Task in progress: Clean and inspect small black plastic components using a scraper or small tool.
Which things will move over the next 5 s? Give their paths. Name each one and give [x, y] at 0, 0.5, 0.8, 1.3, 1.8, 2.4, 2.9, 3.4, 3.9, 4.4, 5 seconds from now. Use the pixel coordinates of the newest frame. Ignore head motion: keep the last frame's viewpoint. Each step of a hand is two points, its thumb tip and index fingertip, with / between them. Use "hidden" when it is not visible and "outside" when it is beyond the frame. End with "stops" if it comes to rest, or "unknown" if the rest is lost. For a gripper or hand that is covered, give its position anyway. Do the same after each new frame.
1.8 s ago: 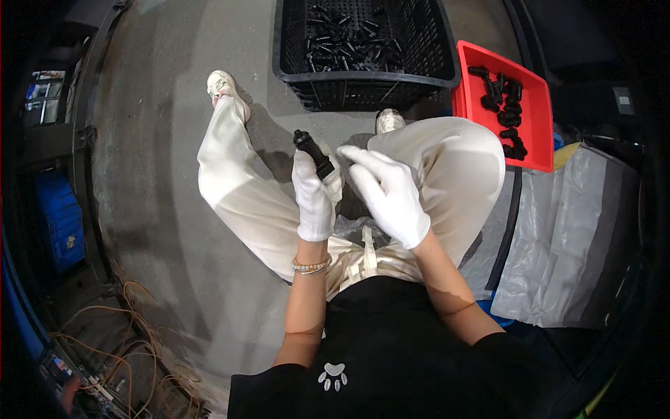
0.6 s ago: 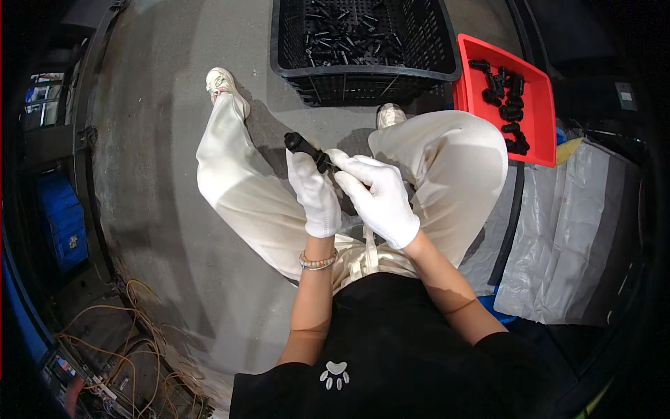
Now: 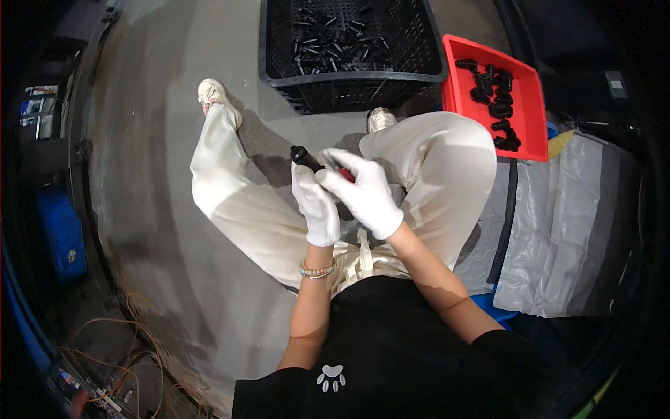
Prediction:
red and black utility knife: [347, 175] hidden hidden hidden [360, 160] [348, 169] [336, 177] [333, 165] [516, 148] [487, 143] [434, 137]
black plastic elbow fitting: hidden hidden [457, 87] [492, 76] [328, 163] [311, 158] [310, 156] [311, 163] [300, 31] hidden hidden
left hand: [293, 164]/[314, 160] [330, 48]/[340, 57] [333, 79]/[340, 76] [334, 135]/[345, 130] [321, 172]/[320, 157] [301, 152]/[323, 160] [300, 153]/[312, 150] [302, 163]/[302, 146] [318, 39]/[322, 48] [326, 87]/[326, 82] [407, 135]/[383, 83]
right hand: [328, 170]/[329, 153] [488, 85]/[481, 80] [451, 90]/[457, 82] [479, 89]/[491, 63] [325, 154]/[333, 158] [345, 172]/[337, 155] [341, 185]/[334, 163] [339, 174]/[332, 161] [505, 90]/[499, 72] [485, 82]/[485, 72] [434, 94]/[435, 79]

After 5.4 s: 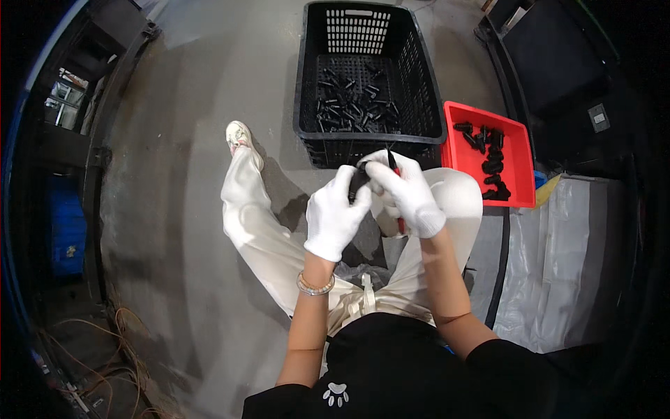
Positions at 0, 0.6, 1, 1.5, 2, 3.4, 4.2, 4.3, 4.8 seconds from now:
red and black utility knife: [398, 183] [369, 200] [348, 201] [342, 203] [453, 218] [385, 205] [361, 190] [360, 191] [356, 196]
black plastic elbow fitting: [358, 179] [331, 188] [329, 190] [323, 195] [324, 134] hidden hidden hidden hidden
black plastic elbow fitting: hidden hidden hidden hidden hidden [348, 183] [330, 194] stops
left hand: [365, 187]/[355, 174] [317, 182]/[340, 191] [328, 195]/[311, 180] [324, 195]/[317, 183] [325, 139]/[334, 142] [346, 181]/[358, 180] [314, 189]/[339, 197] stops
right hand: [371, 166]/[365, 168] [351, 193]/[345, 189] [352, 208]/[347, 192] [351, 208]/[346, 196] [447, 182]/[439, 161] [362, 206]/[367, 184] [357, 203]/[354, 202] [358, 208]/[352, 199] [355, 216]/[348, 197]

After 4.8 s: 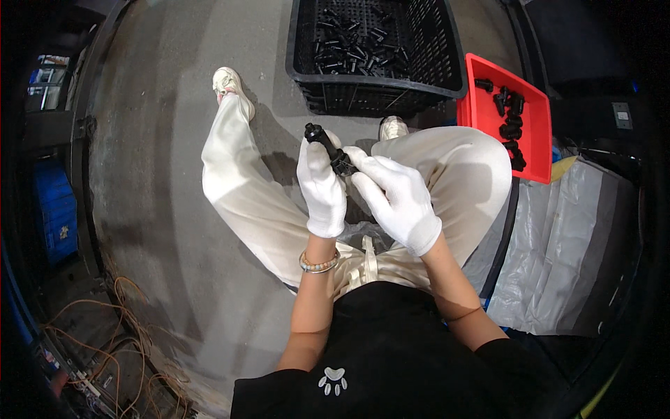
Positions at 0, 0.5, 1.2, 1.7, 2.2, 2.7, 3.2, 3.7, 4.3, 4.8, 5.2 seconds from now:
red and black utility knife: [361, 153] [356, 158] [352, 124] [431, 160] [438, 167] [446, 177] [459, 193] [410, 178] [366, 167] [369, 156] [402, 164]
black plastic elbow fitting: hidden hidden hidden hidden hidden hidden [430, 121] [332, 150] [335, 147] [342, 153] [352, 158]
left hand: [309, 143]/[335, 151] [316, 146]/[340, 150] [313, 124]/[307, 117] [356, 99]/[355, 93] [337, 75]/[348, 71] [349, 132]/[359, 128] [415, 144]/[394, 87] [318, 138]/[338, 144] [330, 135]/[334, 138] [342, 147]/[342, 147] [342, 152]/[350, 147]
right hand: [359, 179]/[352, 155] [365, 170]/[355, 155] [331, 120]/[334, 129] [432, 96]/[425, 91] [504, 135]/[503, 133] [498, 125]/[498, 118] [473, 130]/[443, 98] [397, 160]/[383, 142] [371, 179]/[364, 151] [375, 168]/[368, 150] [376, 157]/[369, 156]

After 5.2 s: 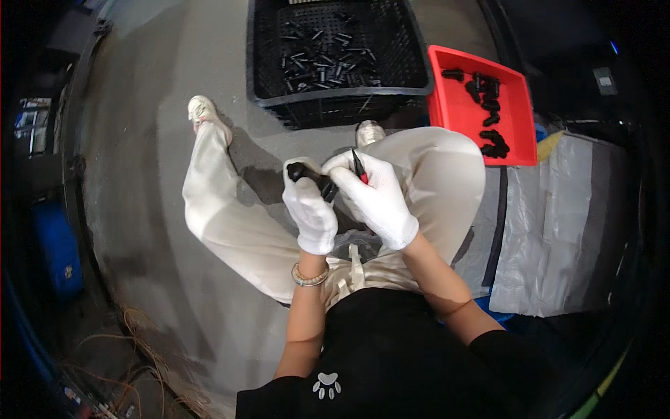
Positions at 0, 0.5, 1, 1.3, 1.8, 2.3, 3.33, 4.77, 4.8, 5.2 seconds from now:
red and black utility knife: [362, 176] [492, 130] [462, 145] [434, 158] [364, 192] [356, 204] [318, 213] [350, 189] [351, 190] [364, 186]
black plastic elbow fitting: [312, 179] [320, 77] hidden hidden hidden hidden hidden hidden hidden hidden
black plastic elbow fitting: hidden hidden [460, 89] [489, 90] [328, 187] [306, 190] [292, 195] [300, 190] [299, 189] [311, 176]
left hand: [300, 175]/[310, 167] [306, 87]/[315, 80] [318, 163]/[327, 156] [317, 178]/[324, 169] [316, 194]/[308, 176] [300, 183]/[317, 186] [282, 185]/[297, 190] [295, 187]/[305, 187] [296, 185]/[305, 185] [328, 173]/[310, 168]
right hand: [334, 174]/[329, 173] [491, 95]/[486, 88] [459, 97]/[466, 87] [479, 86]/[481, 85] [328, 181]/[333, 176] [347, 175]/[321, 180] [324, 223]/[314, 202] [327, 187]/[323, 189] [328, 187]/[324, 190] [326, 186]/[329, 184]

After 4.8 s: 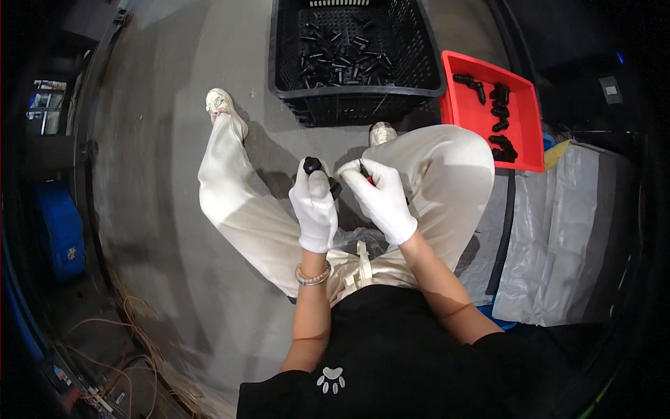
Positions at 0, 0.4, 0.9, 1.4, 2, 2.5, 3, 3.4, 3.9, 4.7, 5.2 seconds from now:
red and black utility knife: [370, 179] [383, 174] [425, 172] [511, 199] [636, 212] hidden hidden hidden hidden outside [291, 38]
black plastic elbow fitting: [319, 174] [333, 161] [347, 163] [352, 140] hidden hidden hidden hidden hidden hidden hidden
left hand: [317, 168]/[324, 172] [349, 158]/[331, 154] [370, 164]/[344, 154] [380, 149]/[351, 121] [308, 5]/[301, 9] [514, 54]/[509, 53] unknown
right hand: [348, 174]/[343, 178] [347, 171]/[349, 170] [394, 167]/[394, 175] [495, 171]/[489, 181] unknown

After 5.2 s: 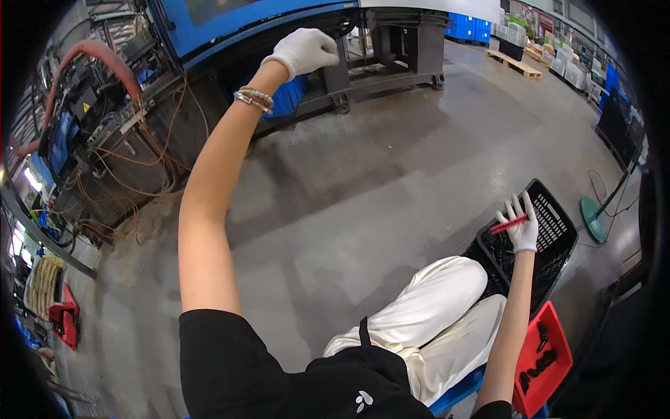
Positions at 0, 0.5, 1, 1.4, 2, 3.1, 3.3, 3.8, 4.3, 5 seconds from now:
red and black utility knife: [509, 224] [507, 260] [500, 263] [500, 263] [500, 265] [502, 267] [502, 267] [502, 266] [512, 276] [531, 295]
left hand: [336, 57]/[334, 54] outside [217, 4]/[215, 3] [208, 13]/[207, 8] [218, 15]/outside [227, 24]/[225, 18] [223, 22]/[219, 15] [220, 29]/[222, 19] [297, 79]/[287, 68] [327, 265]/[324, 266]
right hand: [529, 203]/[524, 191] [528, 246]/[525, 236] [512, 243]/[508, 237] [513, 242]/[509, 237] [512, 245]/[508, 240] [514, 246]/[509, 243] [514, 246]/[509, 243] [512, 245]/[507, 242] [520, 257]/[518, 258] [544, 274]/[540, 270]

